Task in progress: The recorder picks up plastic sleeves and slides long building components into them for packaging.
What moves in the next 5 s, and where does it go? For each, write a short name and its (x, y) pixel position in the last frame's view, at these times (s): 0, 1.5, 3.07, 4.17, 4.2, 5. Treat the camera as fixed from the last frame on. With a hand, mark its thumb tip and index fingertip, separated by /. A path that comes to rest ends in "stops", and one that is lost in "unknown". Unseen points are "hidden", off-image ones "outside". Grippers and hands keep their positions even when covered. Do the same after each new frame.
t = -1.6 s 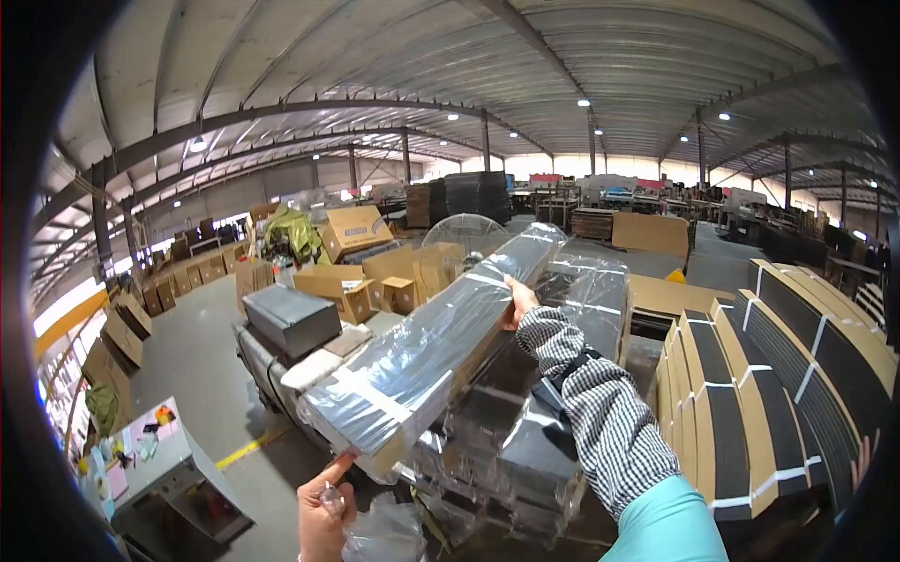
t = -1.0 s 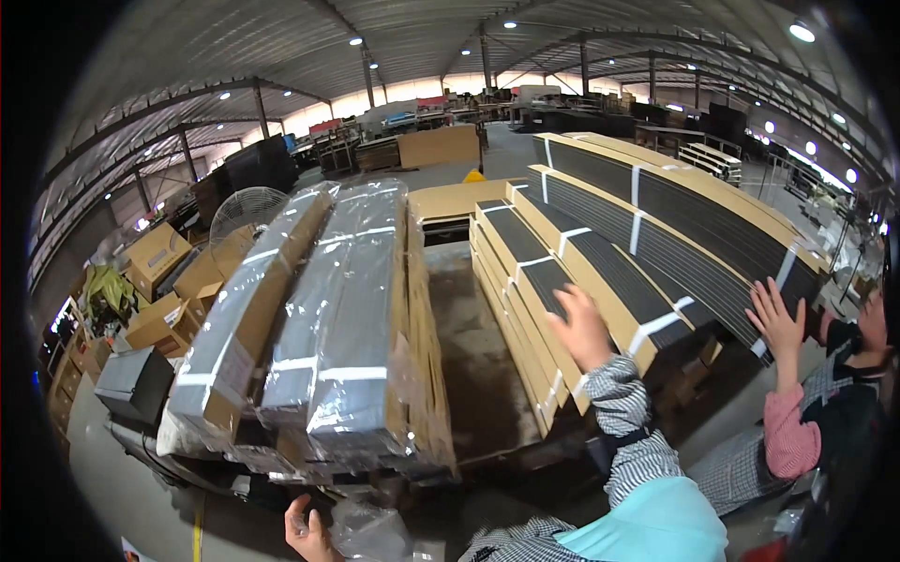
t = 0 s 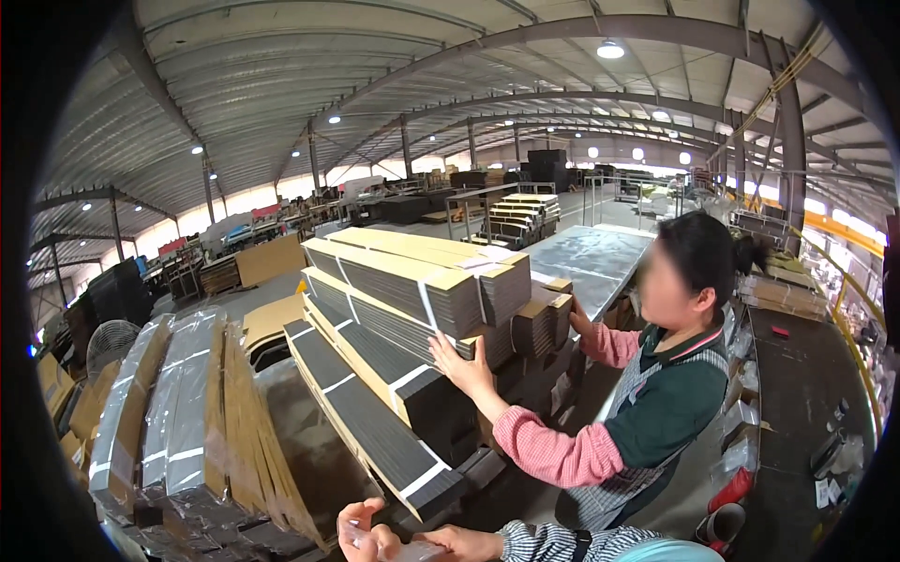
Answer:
strapped bundle of long dark panels: (359, 407) (359, 407) (359, 407) (350, 374) (349, 376) (255, 391)
bunch of clear plastic sleeves: (401, 551) (382, 525) hidden hidden hidden outside
clear plastic sleeve: hidden (422, 523) hidden (448, 516) (450, 520) (243, 356)
left hand: (371, 535)/(368, 512) (402, 530)/(401, 529) (375, 517)/(379, 516) outside/(411, 560) outside outside
right hand: outside/(412, 555) (456, 494)/(465, 509) (427, 483)/(426, 489) (452, 510)/(448, 507) (455, 511)/(452, 508) (359, 526)/(343, 494)

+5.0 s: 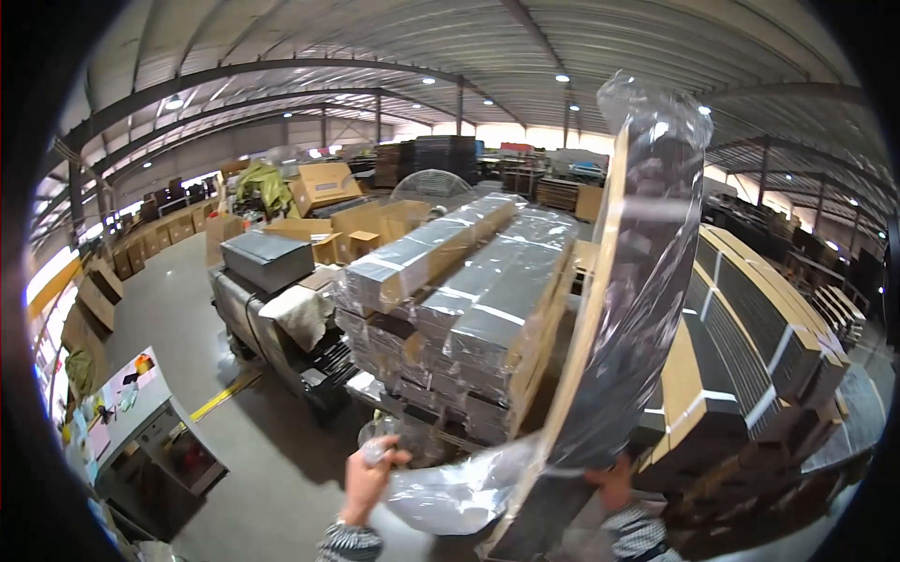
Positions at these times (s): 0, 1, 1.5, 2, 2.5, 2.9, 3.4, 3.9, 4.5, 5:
strapped bundle of long dark panels: (626, 316) (515, 249) stops
strapped bundle of long dark panels: hidden (641, 333) (657, 357) (666, 397) stops
bunch of clear plastic sleeves: (443, 492) hidden hidden (564, 491) (595, 459) (610, 465) (628, 472) (621, 507) (611, 547) (581, 530)
clear plastic sleeve: (633, 281) (515, 249) stops
clear plastic sleeve: hidden hidden hidden (575, 506) (598, 497) (616, 489) (637, 479) (628, 492) (626, 544) (612, 526)
left hand: (394, 452)/(396, 443) (410, 443)/(410, 431) (490, 471)/(496, 457) (535, 465)/(548, 461) (602, 476)/(605, 479) (594, 456)/(599, 454) (608, 457)/(612, 457) (597, 487)/(595, 478) (596, 515)/(598, 528) (597, 514)/(605, 511)
right hand: (584, 473)/(602, 442) (623, 374)/(643, 361) (628, 420)/(653, 407) (559, 534)/(567, 529) (645, 506)/(649, 504) (616, 513)/(619, 507) (637, 505)/(642, 497) (645, 500)/(642, 493) (671, 529)/(657, 531) (662, 522)/(661, 524)

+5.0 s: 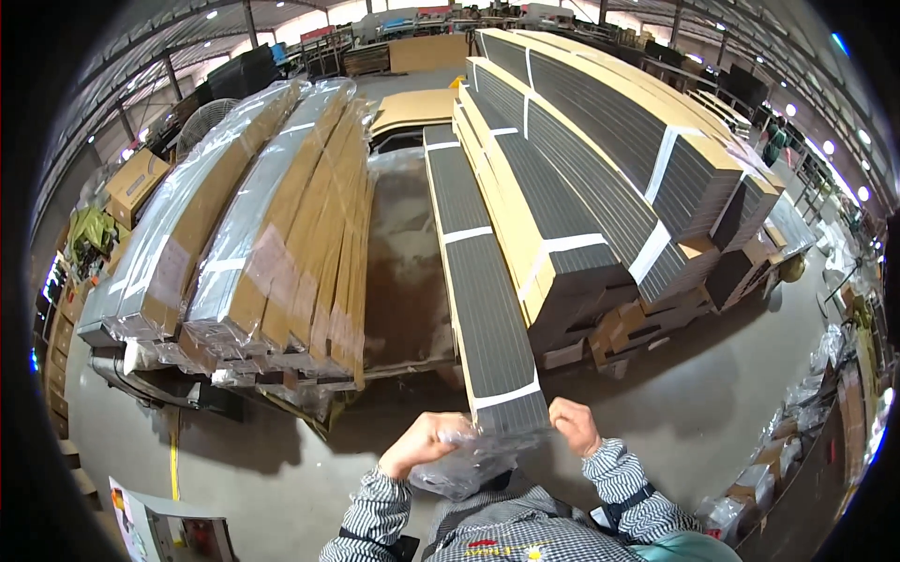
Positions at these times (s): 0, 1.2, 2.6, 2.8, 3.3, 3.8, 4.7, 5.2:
strapped bundle of long dark panels: (478, 274) (461, 267) (477, 420) (464, 448) (510, 418) (320, 188) (232, 197) (232, 197)
strapped bundle of long dark panels: hidden hidden (462, 225) (462, 225) (462, 225) (462, 223) (463, 221) (476, 275)
bunch of clear plastic sleeves: (453, 471) (455, 463) (452, 474) (425, 496) (418, 525) (268, 504) (321, 455) (343, 461)
clear plastic sleeve: (492, 450) (496, 424) (477, 435) (462, 449) (479, 461) (303, 150) (232, 197) (232, 197)
left hand: (464, 444)/(472, 436) (461, 410)/(461, 404) (444, 429)/(439, 405) (430, 450)/(428, 419) (415, 492)/(426, 482) (212, 449)/(209, 428) (286, 422)/(286, 411) (294, 423)/(287, 408)
right hand: (557, 422)/(559, 423) (538, 377)/(534, 376) (525, 401)/(523, 395) (504, 419)/(506, 417) (487, 442)/(487, 432) (385, 340)/(394, 309) (457, 300)/(480, 269) (465, 396)/(472, 377)

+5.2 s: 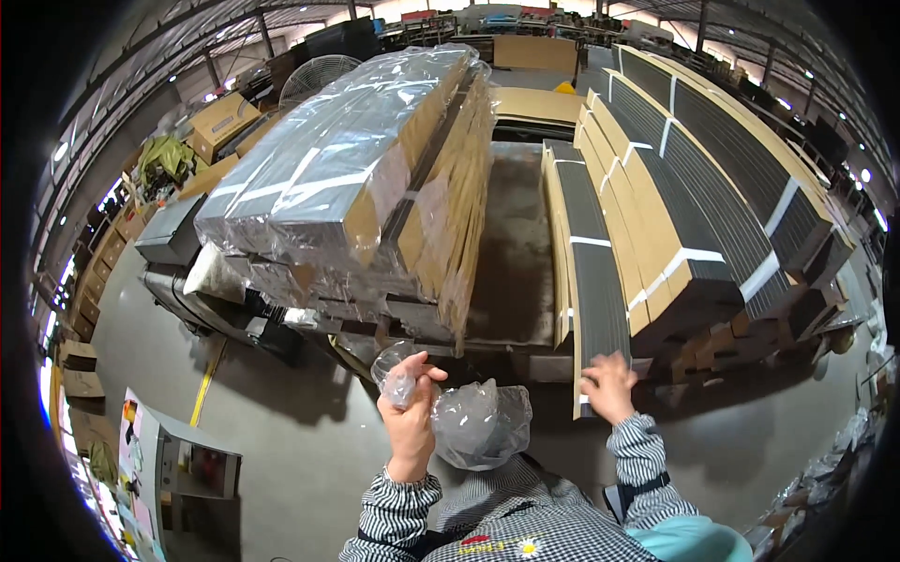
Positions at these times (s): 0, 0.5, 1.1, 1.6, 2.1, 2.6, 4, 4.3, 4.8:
strapped bundle of long dark panels: (593, 274) (588, 282) (588, 282) (592, 272) (584, 283) (604, 373) (531, 163) (235, 229) (128, 186)
bunch of clear plastic sleeves: (475, 421) (521, 489) (556, 469) (548, 427) (520, 402) (500, 432) (378, 515) (270, 443) (181, 345)
clear plastic sleeve: hidden (554, 473) (583, 440) (594, 419) (585, 411) (598, 411) (530, 130) (235, 229) (122, 187)
left hand: (429, 376)/(425, 359) (523, 444)/(527, 450) (567, 419)/(569, 416) (563, 382)/(568, 376) (559, 390)/(553, 384) (551, 404)/(548, 384) (431, 493)/(359, 387) (374, 460)/(340, 421) (131, 244)/(140, 223)
right hand: (578, 380)/(585, 364) (626, 463)/(614, 477) (631, 412)/(630, 412) (632, 375)/(629, 377) (614, 388)/(607, 395) (613, 381)/(606, 384) (511, 363)/(493, 315) (289, 308)/(275, 214) (498, 130)/(490, 130)

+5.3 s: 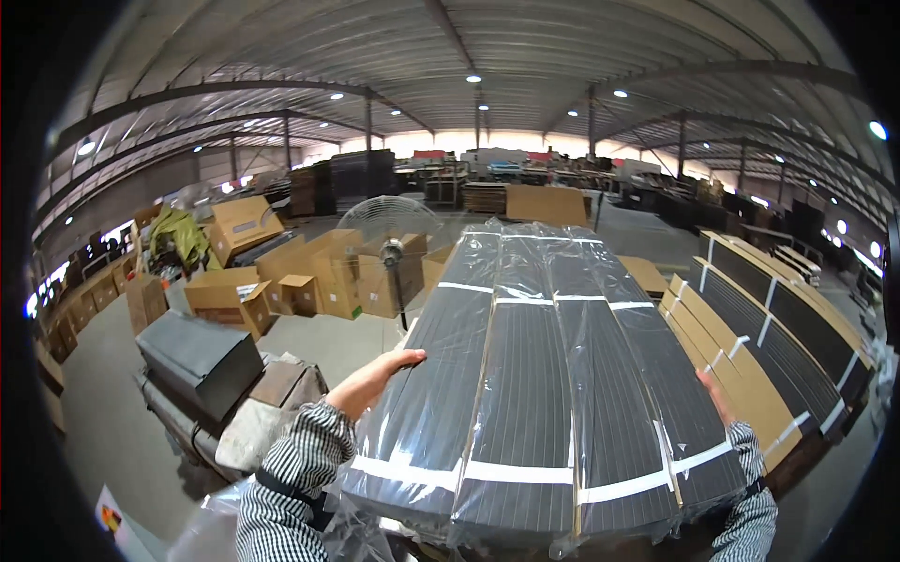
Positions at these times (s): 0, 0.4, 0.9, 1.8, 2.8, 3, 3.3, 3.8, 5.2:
strapped bundle of long dark panels: (436, 365) (506, 351) stops
strapped bundle of long dark panels: (682, 416) (682, 416) (685, 419) (705, 465) (705, 465) (705, 465) (703, 462) (702, 468) (713, 554)
bunch of clear plastic sleeves: (225, 523) outside outside outside outside outside outside outside outside
clear plastic sleeve: (436, 365) (506, 351) stops
clear plastic sleeve: hidden hidden hidden outside outside outside outside (696, 552) (688, 559)
left hand: (406, 356)/(419, 356) (363, 363)/(361, 367) outside (729, 531)/(722, 521) outside outside (691, 555)/(686, 555) (686, 552)/(687, 548) outside
right hand: (699, 374)/(674, 382) (726, 368)/(715, 365) (687, 496)/(708, 469) (744, 544)/(744, 536) (750, 555)/(751, 558) (726, 557)/(727, 558) (722, 533)/(721, 534) (729, 522)/(726, 528) (713, 558)/(726, 532)

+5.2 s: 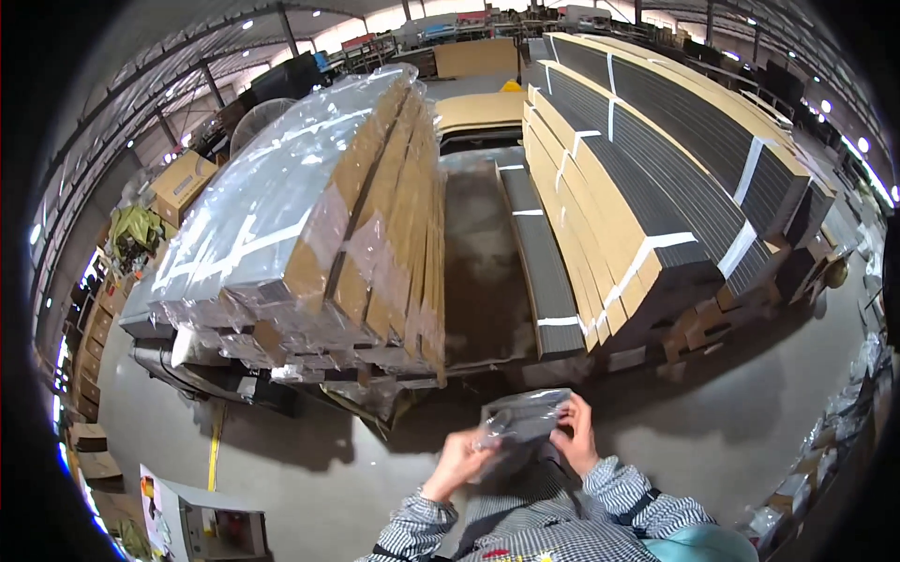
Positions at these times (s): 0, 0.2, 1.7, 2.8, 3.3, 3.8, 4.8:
strapped bundle of long dark panels: (523, 424) (564, 427) (463, 278) stops
strapped bundle of long dark panels: (539, 253) (539, 253) (548, 291) (557, 308) (557, 308) (557, 308) (546, 298)
bunch of clear plastic sleeves: (485, 457) (466, 459) (409, 437) (499, 466) (527, 433) (510, 433) (499, 420)
clear plastic sleeve: (523, 421) (564, 427) (463, 284) stops
clear plastic sleeve: hidden hidden hidden (537, 482) (557, 449) (560, 455) (556, 423)
left hand: (497, 446)/(493, 449) (484, 469)/(484, 473) (406, 426)/(415, 410) (494, 455)/(499, 465) (526, 435)/(531, 441) (542, 447)/(539, 448) (532, 400)/(526, 407)
right hand: (551, 430)/(571, 396) (523, 460)/(522, 419) (532, 399)/(538, 380) (598, 429)/(600, 452) (587, 432)/(588, 441) (600, 439)/(598, 440) (580, 394)/(578, 400)

